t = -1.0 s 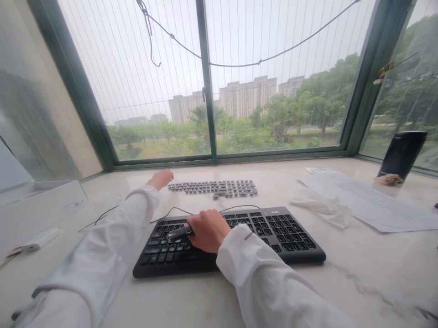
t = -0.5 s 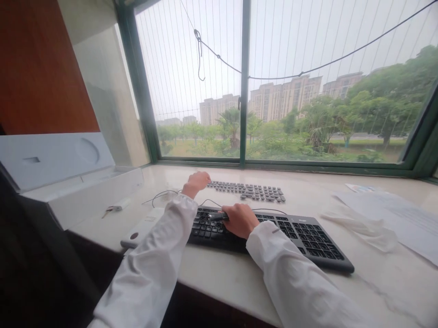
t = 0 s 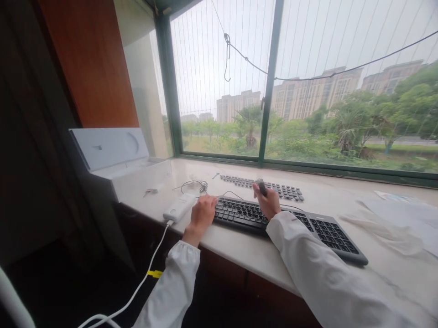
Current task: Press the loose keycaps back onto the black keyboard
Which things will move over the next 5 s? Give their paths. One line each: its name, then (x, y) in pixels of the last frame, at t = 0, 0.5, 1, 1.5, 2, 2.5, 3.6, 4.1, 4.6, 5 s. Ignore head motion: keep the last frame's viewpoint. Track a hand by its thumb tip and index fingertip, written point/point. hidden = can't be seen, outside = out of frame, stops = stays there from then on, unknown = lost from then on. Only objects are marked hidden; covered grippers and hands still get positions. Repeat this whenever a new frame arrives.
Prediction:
dark gray prying tool: (262, 188) (265, 180) (235, 177) (233, 179) (234, 179) (220, 184) (208, 199) (230, 201) (263, 200) (261, 200)
black keycap: hidden hidden hidden hidden hidden hidden hidden (214, 197) (214, 197) (215, 182)
right hand: (253, 186)/(257, 198) (253, 178)/(259, 189) (227, 176)/(231, 185) (224, 178)/(229, 187) (224, 180)/(229, 189) (211, 184)/(218, 194) (201, 196)/(210, 206) (228, 197)/(231, 201) (264, 201)/(264, 204) (265, 202)/(265, 203)

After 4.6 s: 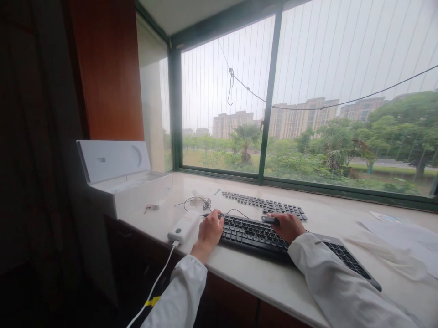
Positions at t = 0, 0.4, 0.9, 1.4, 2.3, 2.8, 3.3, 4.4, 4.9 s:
dark gray prying tool: (270, 220) (268, 220) (265, 222) (264, 221) (274, 214) (277, 213) (261, 204) (250, 201) (249, 208)
black keycap: (221, 215) (221, 199) (222, 191) (222, 193) hidden hidden hidden hidden hidden
left hand: (222, 218)/(221, 215) (221, 202)/(220, 200) (223, 194)/(222, 193) (222, 196)/(222, 193) (244, 199)/(242, 202) (241, 230)/(244, 227) (238, 233)/(244, 231) stops
right hand: (272, 221)/(271, 223) (272, 221)/(272, 222) (272, 222)/(273, 227) (271, 220)/(272, 226) (275, 213)/(275, 217) (272, 214)/(276, 223) (250, 202)/(256, 212) (240, 203)/(246, 213) (239, 205)/(243, 217)

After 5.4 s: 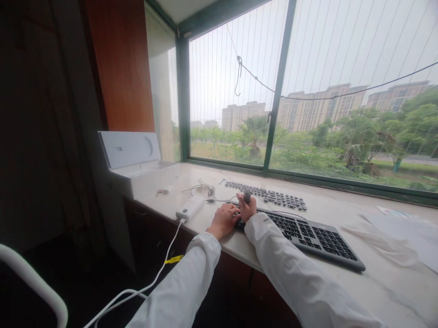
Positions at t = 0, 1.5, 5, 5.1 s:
dark gray prying tool: hidden (246, 196) (245, 209) (244, 210)
black keycap: hidden (233, 210) (237, 187) (237, 188)
left hand: (240, 216)/(241, 214) (239, 211)/(238, 206) (238, 189)/(237, 188) (238, 189)/(237, 187)

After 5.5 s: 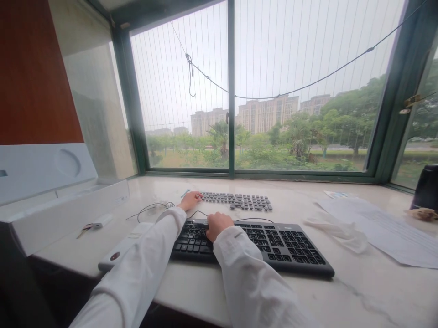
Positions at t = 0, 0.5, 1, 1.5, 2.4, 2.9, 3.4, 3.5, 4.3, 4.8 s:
dark gray prying tool: (206, 227) (208, 208) (218, 202) (211, 204) (207, 203) (212, 203) (203, 205) (200, 205) (195, 212) (204, 202)
left hand: (201, 200)/(202, 197) (196, 203)/(196, 202) (185, 239)/(196, 233) (188, 238)/(197, 236) (188, 239)/(197, 235) (187, 238)/(196, 235) (186, 238)/(195, 236) (187, 236)/(194, 236) (191, 238)/(196, 235) (194, 237)/(198, 234)
right hand: (210, 230)/(210, 226) (203, 207)/(207, 219) (205, 201)/(213, 213) (198, 204)/(206, 216) (194, 205)/(202, 216) (199, 205)/(207, 215) (191, 206)/(198, 219) (188, 207)/(195, 221) (185, 211)/(194, 223) (197, 202)/(203, 215)

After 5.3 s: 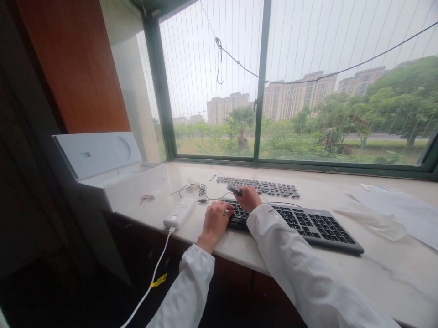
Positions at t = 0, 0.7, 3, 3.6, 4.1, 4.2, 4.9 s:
black keycap: (228, 211) (222, 206) (225, 181) (225, 182) (225, 181) (225, 181) hidden
left hand: (233, 210)/(234, 209) (229, 206)/(228, 200) (227, 184)/(226, 183) (227, 184)/(226, 183) (227, 184)/(227, 183) (227, 185)/(227, 183) (224, 178)/(222, 177)
right hand: (233, 192)/(238, 199) (231, 205)/(229, 204) (234, 208)/(235, 205) (235, 208)/(235, 205) (234, 209)/(235, 205) (234, 209)/(235, 205) (236, 194)/(238, 198)

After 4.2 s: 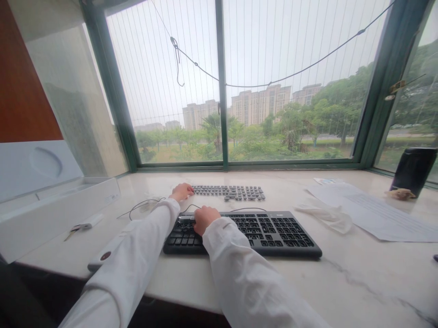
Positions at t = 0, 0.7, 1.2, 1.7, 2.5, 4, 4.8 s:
dark gray prying tool: hidden (193, 205) (205, 192) (195, 199) stops
left hand: (193, 195)/(193, 192) (184, 189)/(184, 187) (176, 230)/(183, 225) (173, 237)/(185, 228) stops
right hand: (195, 225)/(197, 219) (196, 208)/(199, 212) (191, 193)/(202, 205) (182, 199)/(190, 211) stops

